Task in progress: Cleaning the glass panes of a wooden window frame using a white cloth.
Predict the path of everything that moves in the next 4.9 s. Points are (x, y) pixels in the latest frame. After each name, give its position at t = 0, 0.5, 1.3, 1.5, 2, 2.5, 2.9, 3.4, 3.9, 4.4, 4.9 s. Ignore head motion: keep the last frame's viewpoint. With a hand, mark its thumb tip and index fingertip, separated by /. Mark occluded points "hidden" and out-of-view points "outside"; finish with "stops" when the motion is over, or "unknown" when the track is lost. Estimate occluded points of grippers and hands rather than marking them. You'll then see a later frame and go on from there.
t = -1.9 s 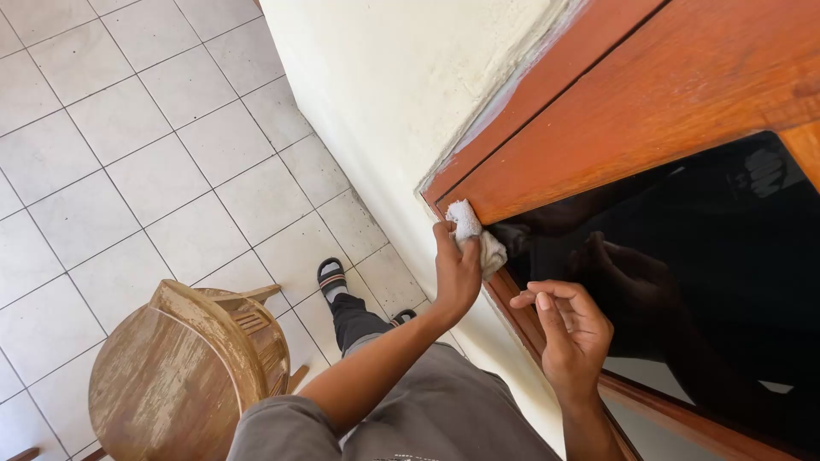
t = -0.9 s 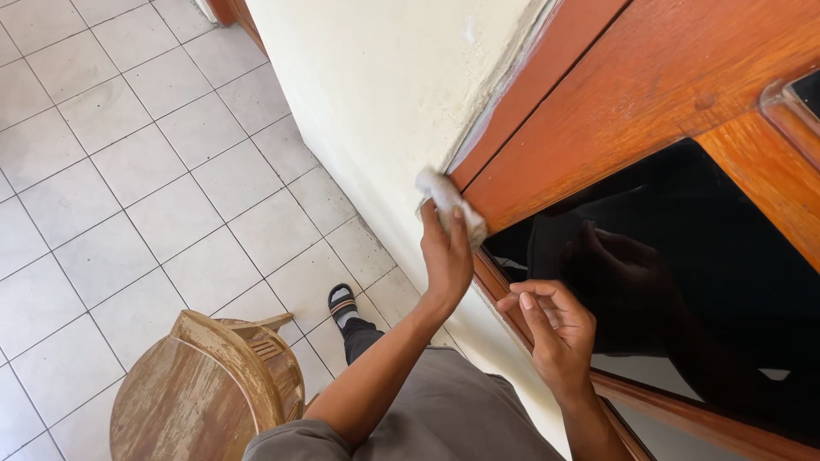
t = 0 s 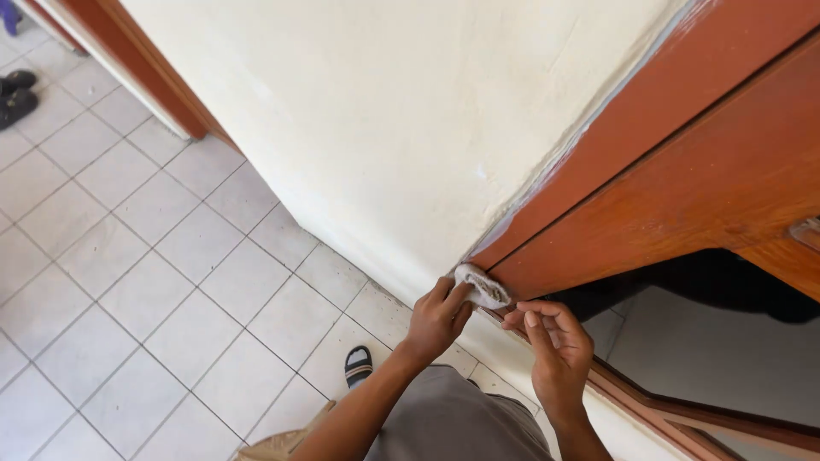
white cloth: (480, 287) (463, 256) (506, 211) (503, 219) (537, 224) (552, 243) (590, 168) (568, 151) (579, 133) (575, 153) (580, 171)
left hand: (471, 299)/(470, 281) (445, 269)/(464, 239) (411, 167)/(417, 129) (436, 171)/(458, 141) (526, 181)/(556, 138) (539, 194)/(570, 152) (497, 157)/(532, 132) (433, 137)/(462, 135) (432, 139)/(453, 137) (429, 140)/(442, 138) (437, 142)/(446, 147)
right hand: (531, 314)/(520, 307) (491, 287)/(495, 250) (488, 221)/(499, 205) (496, 235)/(502, 215) (522, 233)/(529, 217) (529, 259)/(554, 240) (522, 164)/(590, 155) (542, 173)/(574, 138) (525, 138)/(602, 138) (536, 152)/(618, 174) (541, 178)/(598, 176)

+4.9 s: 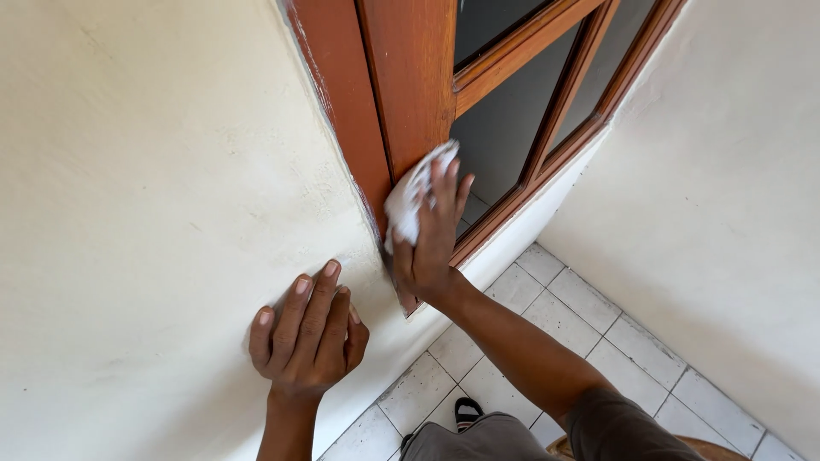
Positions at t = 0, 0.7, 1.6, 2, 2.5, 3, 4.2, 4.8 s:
white cloth: (415, 193) (403, 240) (393, 198) (380, 131) (384, 148) (413, 200) (431, 261) (422, 250)
left hand: (345, 304)/(347, 295) (350, 313)/(344, 297) (341, 314)/(339, 302) (337, 315)/(334, 306) (339, 308)/(337, 304) (348, 304)/(344, 300) (358, 293)/(351, 287) (354, 294)/(347, 288)
right hand: (404, 221)/(432, 185) (388, 257)/(386, 246) (390, 228)/(387, 203) (395, 170)/(376, 138) (365, 222)/(393, 142) (387, 251)/(432, 195) (428, 268)/(438, 252) (422, 271)/(424, 258)

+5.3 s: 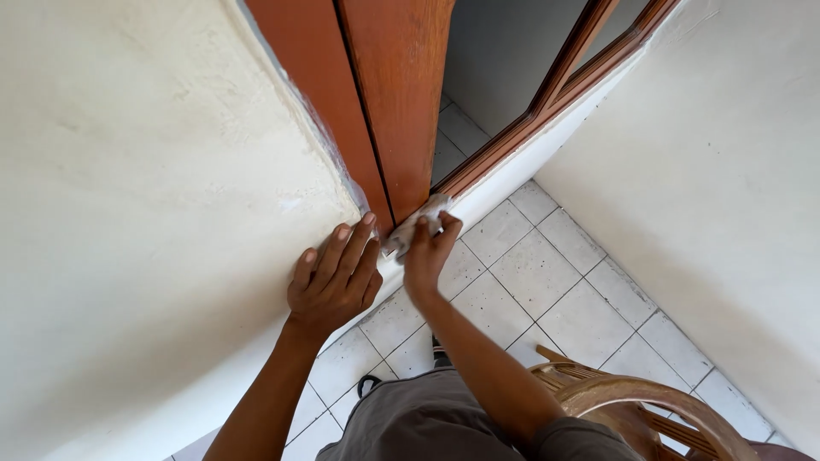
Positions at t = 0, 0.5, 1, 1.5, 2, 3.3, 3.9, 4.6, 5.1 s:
white cloth: (418, 223) (405, 233) (404, 238) (403, 232) (405, 212) (434, 129) (399, 144) (400, 165) (408, 138)
left hand: (373, 257)/(374, 233) (374, 250)/(372, 220) (368, 249)/(369, 220) (375, 247)/(371, 228) (379, 255)/(380, 232) (366, 261)/(371, 236) (364, 271)/(366, 246) (350, 228)/(342, 201) (351, 222)/(339, 195)
right hand: (425, 219)/(433, 214) (402, 239)/(414, 236) (404, 237)/(414, 233) (393, 242)/(404, 230) (398, 235)/(403, 219) (442, 152)/(424, 148) (382, 174)/(372, 166) (382, 198)/(384, 171) (377, 180)/(394, 144)

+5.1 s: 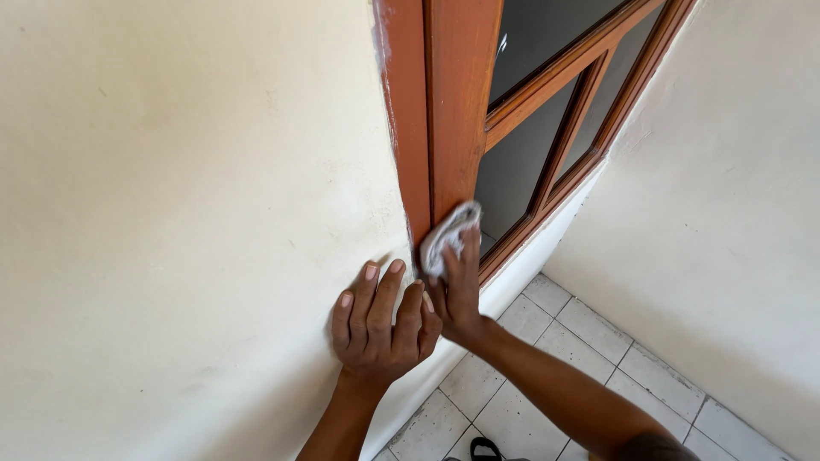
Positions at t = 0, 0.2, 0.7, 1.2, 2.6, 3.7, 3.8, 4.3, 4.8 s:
white cloth: (448, 237) (469, 126) (437, 151) (442, 206) (457, 214) (463, 240) (460, 267) (452, 281) (440, 258)
left hand: (424, 299)/(412, 281) (417, 299)/(409, 285) (418, 301)/(410, 285) (422, 296)/(413, 281) (424, 275)/(415, 271) (424, 283)/(414, 280) (426, 284)/(417, 279) (418, 297)/(412, 290) (409, 309)/(405, 301)
right hand: (427, 269)/(441, 242) (440, 187)/(458, 138) (436, 193)/(426, 169) (414, 239)/(418, 226) (444, 251)/(435, 236) (454, 274)/(466, 244) (454, 286)/(467, 257) (448, 291)/(461, 261) (423, 285)/(426, 262)

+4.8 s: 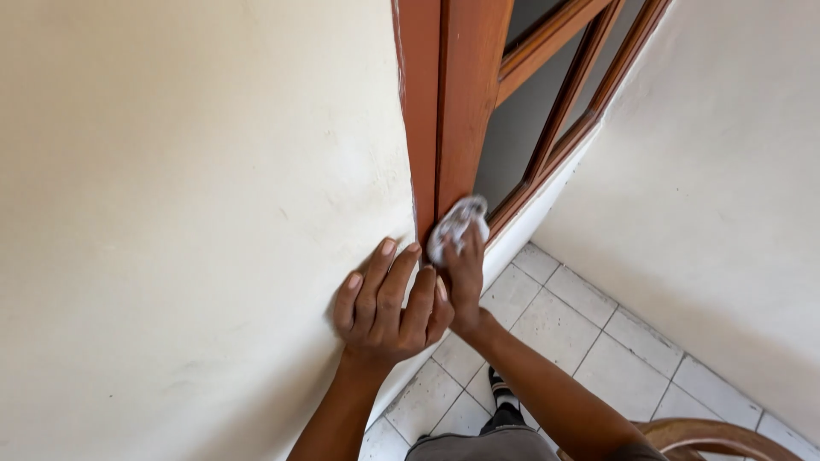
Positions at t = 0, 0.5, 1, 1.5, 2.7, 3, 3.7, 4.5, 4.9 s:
white cloth: (457, 228) (484, 147) (613, 25) outside (598, 8) outside outside outside outside
left hand: (433, 283)/(427, 274) (447, 279)/(436, 269) (504, 234)/(494, 230) (561, 151)/(548, 122) (581, 99)/(553, 83) (579, 103)/(553, 96) (589, 102)/(566, 94) (642, 99)/(623, 89) (692, 44)/(669, 38)
right hand: (437, 256)/(443, 232) (481, 179)/(468, 164) (586, 79)/(600, 32) (624, 10)/outside (600, 45)/(605, 17) (639, 15)/outside (646, 1)/outside outside outside

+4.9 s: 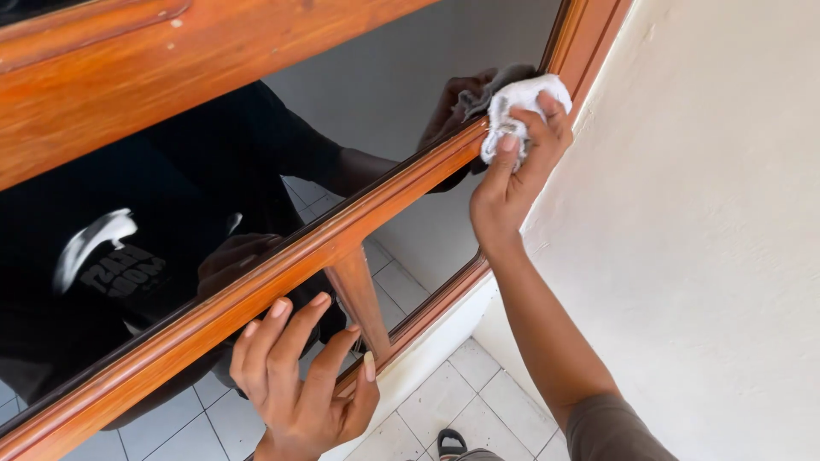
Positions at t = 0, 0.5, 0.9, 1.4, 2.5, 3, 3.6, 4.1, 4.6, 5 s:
white cloth: (523, 115) (529, 108) (535, 105) (488, 122) (360, 173) (371, 145) (506, 112) (535, 84) (512, 77) (450, 130)
left hand: (367, 358)/(350, 331) (394, 273)/(364, 252) (398, 274)/(370, 253) (395, 281)/(375, 248) (391, 311)/(366, 262) (384, 298)/(352, 267) (368, 298)/(336, 262) (410, 311)/(366, 250) (414, 317)/(375, 254) (375, 363)/(351, 306)
right hand: (513, 136)/(515, 112) (524, 130)/(528, 99) (522, 134)/(523, 104) (485, 143)/(481, 113) (374, 217)/(351, 189) (393, 182)/(351, 161) (510, 117)/(533, 79) (533, 83)/(551, 57) (500, 123)/(482, 89) (457, 166)/(438, 140)

